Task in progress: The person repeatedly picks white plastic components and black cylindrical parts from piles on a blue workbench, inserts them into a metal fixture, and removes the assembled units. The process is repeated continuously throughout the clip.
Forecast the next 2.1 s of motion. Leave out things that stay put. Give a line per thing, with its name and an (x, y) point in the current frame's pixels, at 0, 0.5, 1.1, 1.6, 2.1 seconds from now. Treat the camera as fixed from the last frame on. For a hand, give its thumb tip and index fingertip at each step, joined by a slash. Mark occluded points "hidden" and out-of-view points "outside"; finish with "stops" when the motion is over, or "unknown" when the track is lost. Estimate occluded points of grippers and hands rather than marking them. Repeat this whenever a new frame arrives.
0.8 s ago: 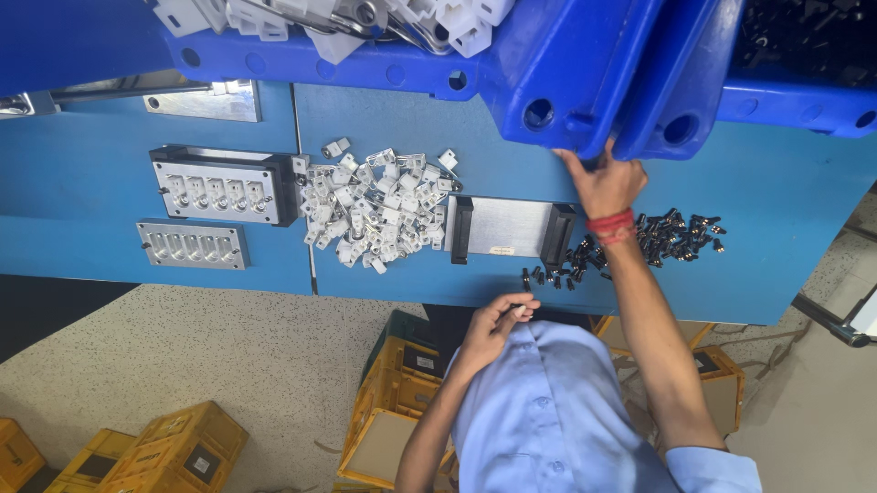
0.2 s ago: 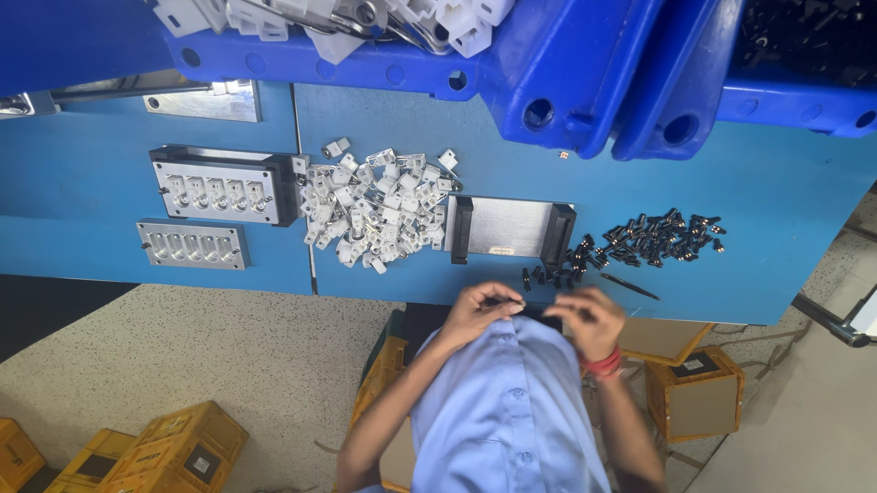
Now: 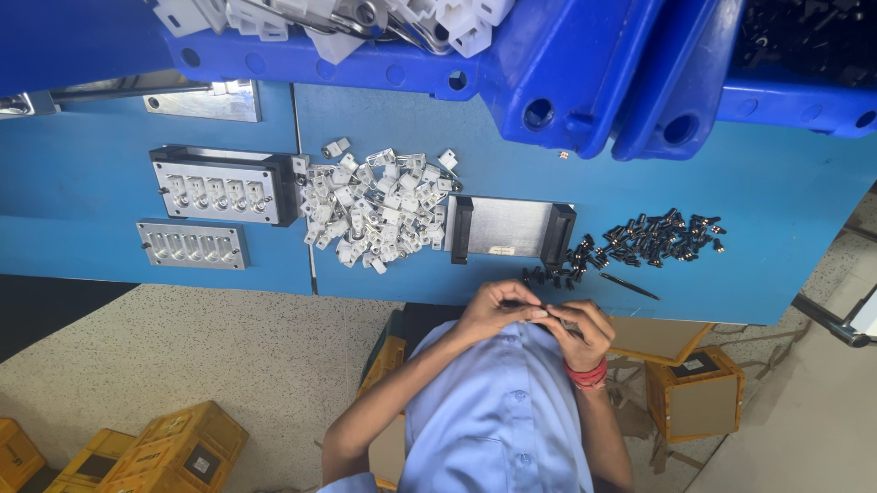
small white plastic piece: (537, 311) (563, 297) (504, 301) (508, 308) hidden
black cylindrical part with metal tip: (565, 155) (565, 155) (566, 156) (516, 307) hidden
black cylindrical part: (545, 308) (571, 291) hidden hidden hidden
left hand: (536, 313)/(535, 305) (561, 310)/(560, 288) (509, 302)/(517, 291) (507, 310)/(513, 305) (560, 290)/(568, 276)
right hand: (539, 319)/(555, 308) (566, 294)/(580, 283) (558, 162)/(574, 152) (519, 311)/(522, 306) (564, 286)/(573, 275)

